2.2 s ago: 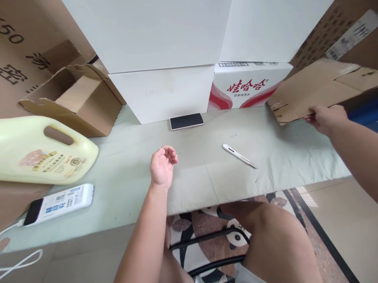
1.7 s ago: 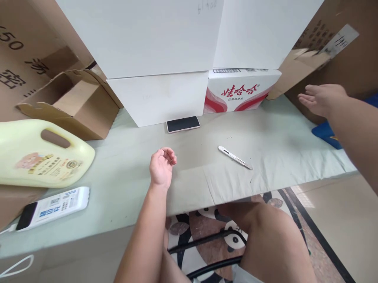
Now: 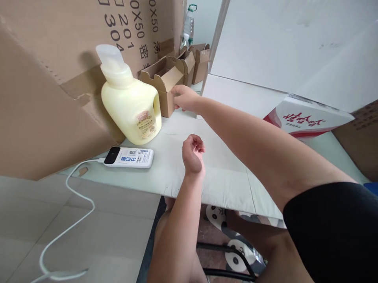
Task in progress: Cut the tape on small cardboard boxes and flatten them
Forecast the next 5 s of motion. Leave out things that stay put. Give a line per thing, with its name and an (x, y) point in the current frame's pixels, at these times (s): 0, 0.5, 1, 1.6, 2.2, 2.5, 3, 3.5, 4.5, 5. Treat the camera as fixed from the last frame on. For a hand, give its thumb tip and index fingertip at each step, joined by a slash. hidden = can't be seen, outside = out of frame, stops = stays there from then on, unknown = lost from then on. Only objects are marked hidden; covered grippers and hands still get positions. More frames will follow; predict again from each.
small brown cardboard box: (162, 85) (164, 85) (195, 116) (240, 168) (222, 173) (239, 172) (237, 159) (238, 165) (220, 164) (261, 147)
left hand: (191, 136)/(198, 145) (190, 136)/(196, 145) (183, 143)/(191, 154) (218, 137)/(221, 140) (214, 141)/(212, 143) (210, 142)/(207, 143) (214, 138)/(218, 138) (221, 144)/(229, 138) (203, 137)/(210, 132) unknown
right hand: (173, 101)/(170, 97) (165, 103)/(156, 92) (228, 116)/(224, 118) (311, 185)/(305, 186) (322, 203)/(317, 189) (304, 212)/(294, 205) (276, 180)/(286, 164) (275, 186)/(276, 168) (278, 170)/(260, 166) (291, 191)/(279, 170)

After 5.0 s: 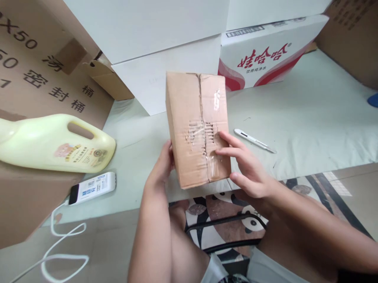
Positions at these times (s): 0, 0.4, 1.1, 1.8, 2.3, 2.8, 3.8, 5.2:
small brown cardboard box: (198, 130) (207, 137) (200, 140) (206, 139) (209, 138) (214, 137) stops
white utility knife: (254, 141) (254, 141) (254, 141) (285, 120) (281, 141) (275, 169) (265, 188) (257, 182)
right hand: (226, 175)/(212, 153) (227, 161)/(216, 149) (227, 148)/(220, 140) (262, 123)/(268, 122) unknown

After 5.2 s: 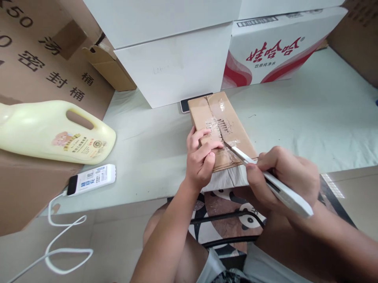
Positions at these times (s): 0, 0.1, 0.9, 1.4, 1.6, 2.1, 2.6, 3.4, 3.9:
white utility knife: (267, 178) (267, 177) (274, 182) (276, 184) (280, 189) (277, 185) (290, 195) (309, 204) (309, 158)
left hand: (211, 152)/(222, 149) (211, 152)/(222, 149) (211, 152)/(224, 149) (211, 151)/(224, 148) (211, 152)/(223, 148) (211, 151)/(223, 148) (211, 151)/(223, 148) (211, 151)/(221, 147) (210, 155)/(218, 143)
right hand: (251, 163)/(269, 180) (251, 162)/(268, 179) (253, 165)/(270, 181) (256, 166)/(273, 185) (258, 170)/(278, 186) (256, 167)/(275, 184) (263, 172)/(285, 193) (274, 175)/(301, 200) (303, 185)/(326, 209)

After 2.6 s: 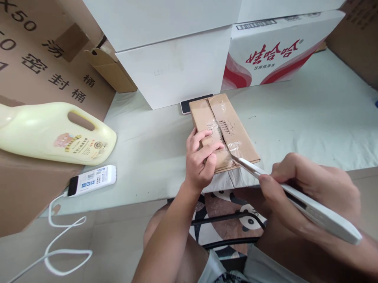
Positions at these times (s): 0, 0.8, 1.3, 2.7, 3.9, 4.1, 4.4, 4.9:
small brown cardboard box: (224, 133) (224, 134) (224, 134) (195, 129) (218, 156) (218, 156) (228, 158) (232, 156)
white utility knife: (289, 197) (309, 205) (308, 159) (244, 129) hidden hidden hidden hidden
left hand: (211, 152)/(223, 149) (211, 152)/(222, 148) (210, 156)/(218, 144) (159, 149)/(167, 132) (176, 134)/(177, 150) (176, 133)/(177, 150) (180, 131)/(172, 154) (182, 133)/(170, 154)
right hand: (263, 173)/(285, 194) (274, 177)/(301, 201) (303, 187)/(326, 211) (248, 138)/(240, 129) (255, 169)/(239, 153) (253, 168)/(238, 151) (300, 161)/(254, 143) (314, 165)/(262, 140)

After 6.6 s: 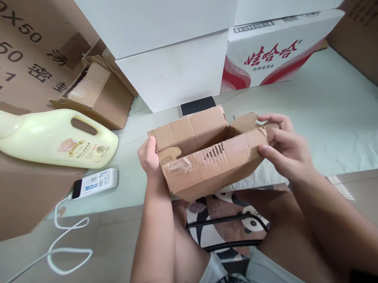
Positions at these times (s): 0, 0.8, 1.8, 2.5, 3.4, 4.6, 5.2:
small brown cardboard box: (207, 153) (210, 159) (212, 163) (212, 149) (214, 142) (212, 136) (211, 136)
left hand: (154, 134)/(149, 155) (178, 151)/(168, 129) (179, 156)/(181, 158) (165, 136)/(176, 146) (187, 144)/(195, 150) (184, 137)/(178, 125) (188, 153)/(191, 128)
right hand: (257, 147)/(269, 153) (249, 169)/(240, 157) (257, 147)/(250, 135) (248, 139)/(253, 124) (243, 138)/(250, 124) (238, 153)/(226, 138) (234, 162)/(220, 140)

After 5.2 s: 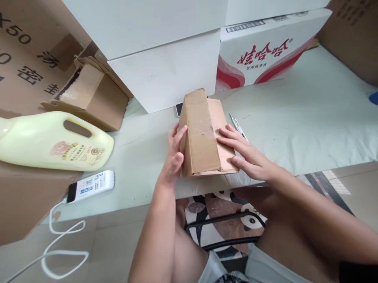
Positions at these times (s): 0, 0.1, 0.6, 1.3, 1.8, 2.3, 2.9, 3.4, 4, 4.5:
small brown cardboard box: (206, 135) (207, 135) (197, 137) (198, 141) (204, 141) (198, 141) (185, 130) (197, 130) (197, 129) (204, 133)
white utility knife: (237, 126) (237, 126) (237, 126) (242, 118) (216, 132) (236, 112) (231, 123) (252, 124) (243, 119) (253, 118)
left hand: (183, 152)/(186, 128) (188, 156)/(188, 129) (181, 153)/(183, 141) (188, 156)/(190, 149) (194, 156)/(207, 139) (181, 157)/(196, 145) (150, 139)/(165, 136) (174, 142)/(174, 143) (168, 144)/(170, 140) (165, 141)/(166, 142)
right hand: (228, 160)/(214, 139) (228, 160)/(214, 139) (229, 151)/(217, 135) (242, 134)/(239, 124) (232, 141)/(216, 140) (234, 131)/(232, 118) (222, 140)/(219, 140) (236, 143)/(231, 146) (230, 135)/(233, 136) (237, 136)/(242, 140)

